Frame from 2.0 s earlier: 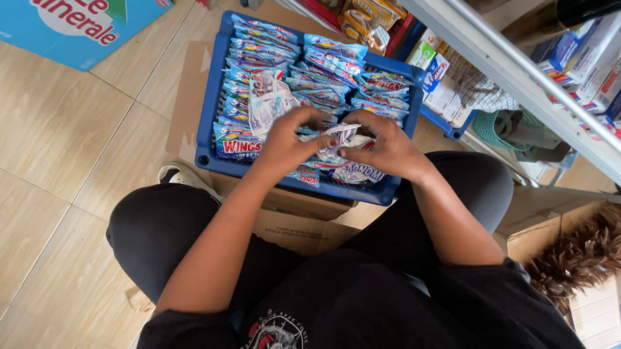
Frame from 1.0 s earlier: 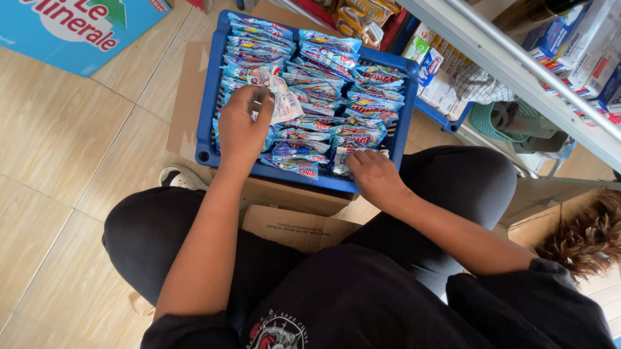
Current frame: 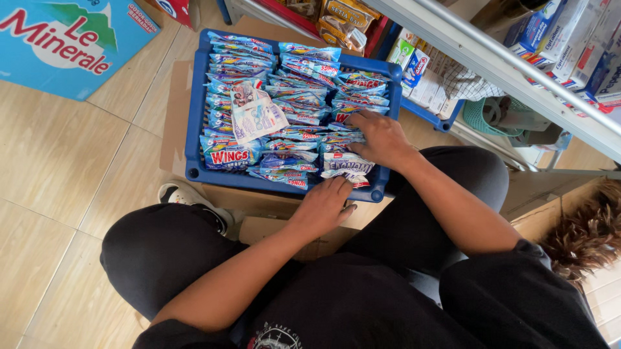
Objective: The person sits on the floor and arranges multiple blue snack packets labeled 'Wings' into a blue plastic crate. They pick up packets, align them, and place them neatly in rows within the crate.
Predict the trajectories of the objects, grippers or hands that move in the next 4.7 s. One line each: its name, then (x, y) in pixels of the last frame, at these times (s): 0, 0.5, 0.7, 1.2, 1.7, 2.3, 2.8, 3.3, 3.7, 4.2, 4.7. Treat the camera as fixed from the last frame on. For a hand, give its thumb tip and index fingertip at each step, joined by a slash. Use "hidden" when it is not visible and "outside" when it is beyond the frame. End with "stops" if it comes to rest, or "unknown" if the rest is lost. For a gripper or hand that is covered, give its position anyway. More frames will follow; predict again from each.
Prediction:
white Ekonomi packet: (346, 164) (345, 163) (339, 164) (345, 162) (350, 159) (351, 154) stops
white Ekonomi packet: (257, 115) (257, 115) (257, 115) (237, 125) (291, 97) (358, 149) (348, 166) (348, 164) (347, 165) (339, 170) (339, 170)
left hand: (353, 210)/(350, 188) (352, 208)/(352, 178) (350, 208)/(350, 179) (352, 210)/(351, 180) (350, 210)/(351, 184) (282, 130)/(280, 117) (282, 132)/(279, 120) (262, 128)/(257, 117) (257, 128)/(252, 116) (279, 134)/(252, 104) (278, 132)/(253, 102)
right hand: (350, 149)/(350, 126) (358, 147)/(360, 117) (353, 174)/(356, 163) (261, 152)/(241, 106) (316, 74)/(307, 76) (372, 147)/(380, 115) (364, 175)/(368, 165) (367, 174)/(369, 167) (367, 172)/(363, 159) (300, 135)/(313, 92) (307, 131)/(331, 86)

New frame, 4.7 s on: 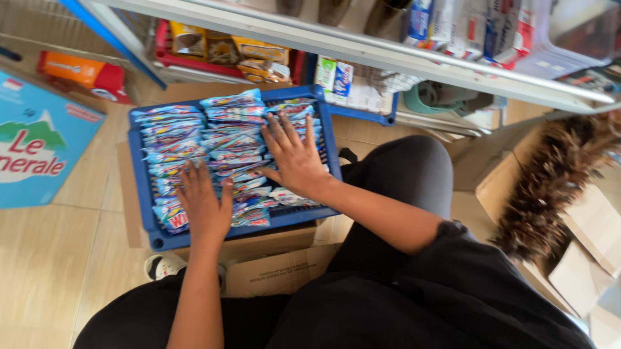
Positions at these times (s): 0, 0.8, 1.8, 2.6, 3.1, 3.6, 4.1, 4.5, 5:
blue plastic crate of packets: (236, 165) (236, 165) (247, 163) (246, 163) (248, 167) (252, 169) (252, 172) (260, 172) (261, 173)
left hand: (231, 182)/(200, 162) (203, 195)/(157, 183) (163, 203)/(160, 216) (159, 202)/(155, 210) (154, 205)/(145, 210) (192, 180)/(159, 173) (184, 171)/(150, 164) (174, 173)/(159, 186) (167, 170)/(166, 192)
right hand: (257, 173)/(266, 127) (299, 153)/(308, 123) (338, 110)/(339, 121) (318, 119)/(338, 128) (313, 127)/(337, 130) (306, 131)/(328, 137) (314, 134)/(333, 134) (324, 133)/(344, 137) (339, 135)/(348, 145)

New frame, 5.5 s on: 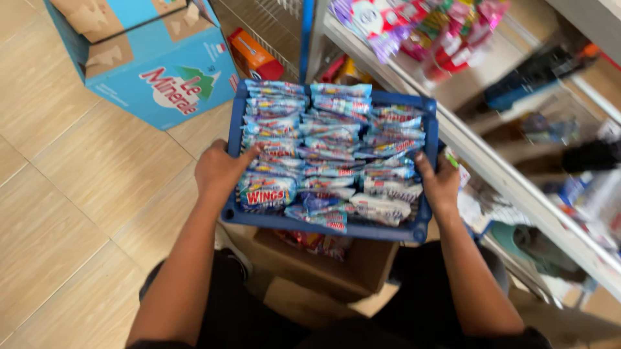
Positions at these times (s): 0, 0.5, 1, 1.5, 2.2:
blue plastic crate of packets: (332, 161) (292, 115) (243, 81) (152, 49) (77, 180)
left hand: (260, 149)/(229, 159) (133, 134)/(102, 142) (84, 86)/(55, 105) outside outside
right hand: (421, 160)/(425, 168) (427, 120)/(434, 101) (368, 79)/(384, 78) (318, 8)/(346, 12) (198, 32)/(225, 32)

